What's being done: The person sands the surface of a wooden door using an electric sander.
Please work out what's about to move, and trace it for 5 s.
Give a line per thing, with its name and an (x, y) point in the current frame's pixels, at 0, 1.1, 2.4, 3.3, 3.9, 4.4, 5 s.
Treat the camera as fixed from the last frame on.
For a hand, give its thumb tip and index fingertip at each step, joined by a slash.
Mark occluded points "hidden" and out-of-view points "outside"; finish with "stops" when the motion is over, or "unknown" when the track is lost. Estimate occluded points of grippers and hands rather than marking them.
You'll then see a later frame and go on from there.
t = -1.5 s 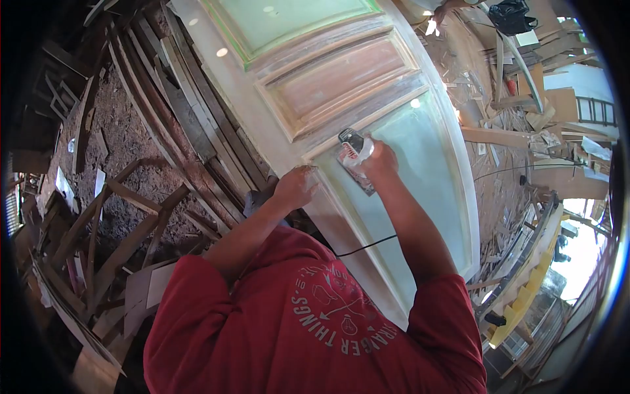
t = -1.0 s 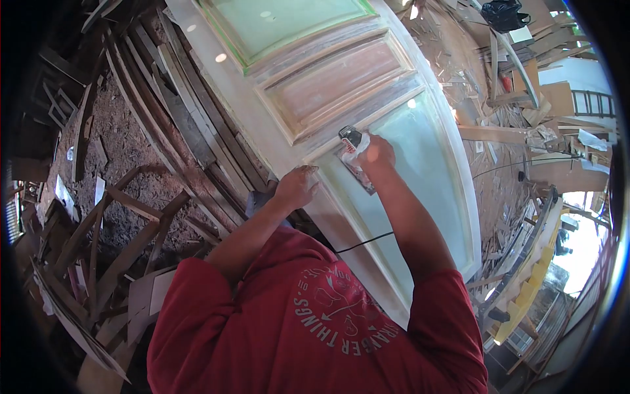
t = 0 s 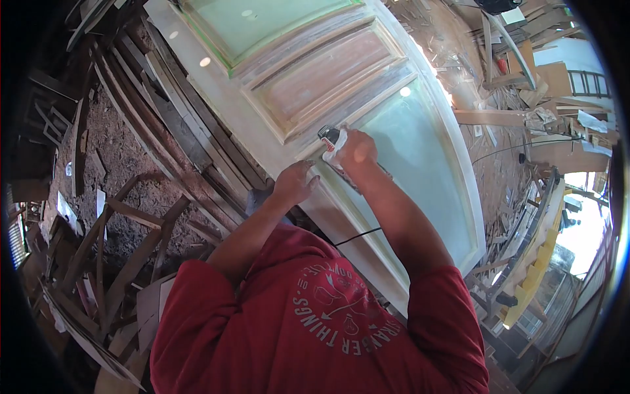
electric sander: (340, 155) (378, 172) (363, 168) (357, 169) (357, 169) (361, 163) (364, 161)
left hand: (317, 179)/(311, 162) (348, 189)/(350, 166) (379, 148)/(370, 149) (374, 157)/(367, 158) (376, 157)/(369, 158) (379, 149)/(372, 148) (381, 145)/(374, 146)
right hand: (330, 154)/(343, 138) (375, 181)/(392, 166) (355, 184)/(365, 176) (359, 194)/(370, 181) (357, 188)/(366, 179) (362, 186)/(371, 172) (359, 182)/(370, 164)

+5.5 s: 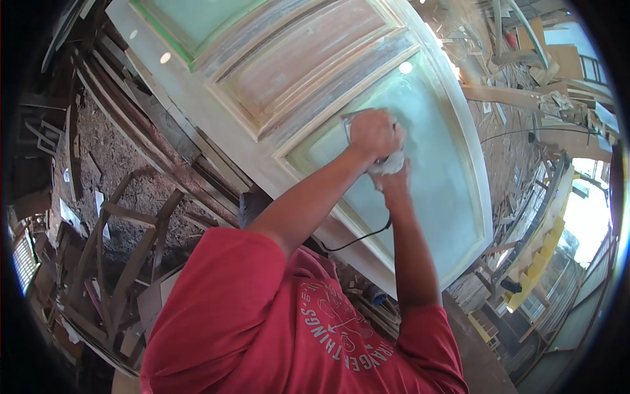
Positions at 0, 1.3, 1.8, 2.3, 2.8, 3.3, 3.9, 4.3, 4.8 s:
electric sander: (374, 143) (388, 143) (372, 207) (415, 260) (422, 269) (405, 227) (399, 168) (444, 233) (445, 280)
left hand: (397, 128)/(388, 129) (408, 125)/(396, 125) (374, 184)/(368, 187) (412, 254)/(417, 240) (359, 191)/(376, 167) (390, 146)/(399, 119) (366, 161)/(380, 133) (394, 191)/(412, 169) (427, 229)/(447, 213)
right hand: (364, 160)/(376, 150) (374, 152)/(394, 136) (353, 213)/(376, 196) (408, 267)/(421, 260) (417, 278)/(431, 270) (400, 234)/(413, 227) (387, 167)/(409, 162) (451, 228)/(446, 234) (452, 278)/(448, 286)

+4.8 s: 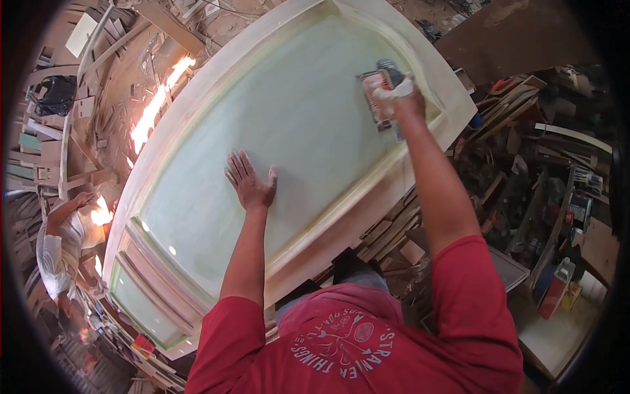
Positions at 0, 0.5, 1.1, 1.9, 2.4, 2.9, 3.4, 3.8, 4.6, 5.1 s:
electric sander: (384, 96) (301, 71) (264, 78) (319, 97) (281, 188) (314, 112) (227, 131) (185, 196) (221, 138) (250, 115)
left hand: (273, 169)/(239, 152) (273, 166)/(239, 147) (272, 167)/(239, 147) (270, 168)/(235, 151) (249, 178)/(227, 154) (273, 148)/(254, 121) (216, 181)/(190, 171) (185, 211)/(164, 183) (221, 155)/(202, 134) (247, 128)/(233, 104)
right hand: (376, 86)/(404, 80) (287, 69)/(314, 60) (254, 81)/(271, 65) (307, 90)/(338, 72) (275, 193)/(301, 174) (308, 114)/(336, 87) (219, 137)/(237, 110) (190, 211)/(179, 194) (229, 153)/(221, 136) (255, 127)/(254, 111)

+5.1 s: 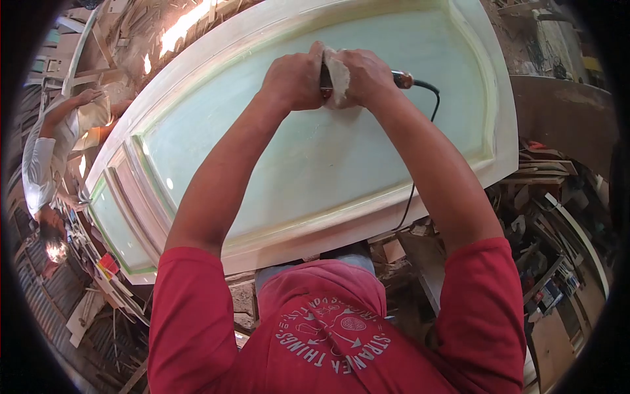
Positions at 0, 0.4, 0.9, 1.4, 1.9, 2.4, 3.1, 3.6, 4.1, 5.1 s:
electric sander: (333, 79) (382, 106) (334, 112) (308, 61) (347, 143) (336, 115) (329, 84) (352, 167) (310, 95) (351, 174)
left hand: (322, 91)/(316, 56) (371, 116)/(379, 70) (320, 126)/(338, 75) (303, 71)/(313, 26) (332, 155)/(352, 105) (324, 130)/(339, 81) (318, 99)/(327, 51) (343, 177)/(357, 130) (304, 106)/(310, 58) (341, 186)/(358, 140)
right hand: (335, 96)/(338, 76) (370, 122)/(382, 84) (320, 129)/(341, 96) (302, 75)/(317, 47) (332, 159)/(356, 120) (327, 134)/(345, 103) (322, 104)/(336, 73) (341, 184)/(360, 149) (310, 112)/(319, 80) (340, 189)/(361, 157)

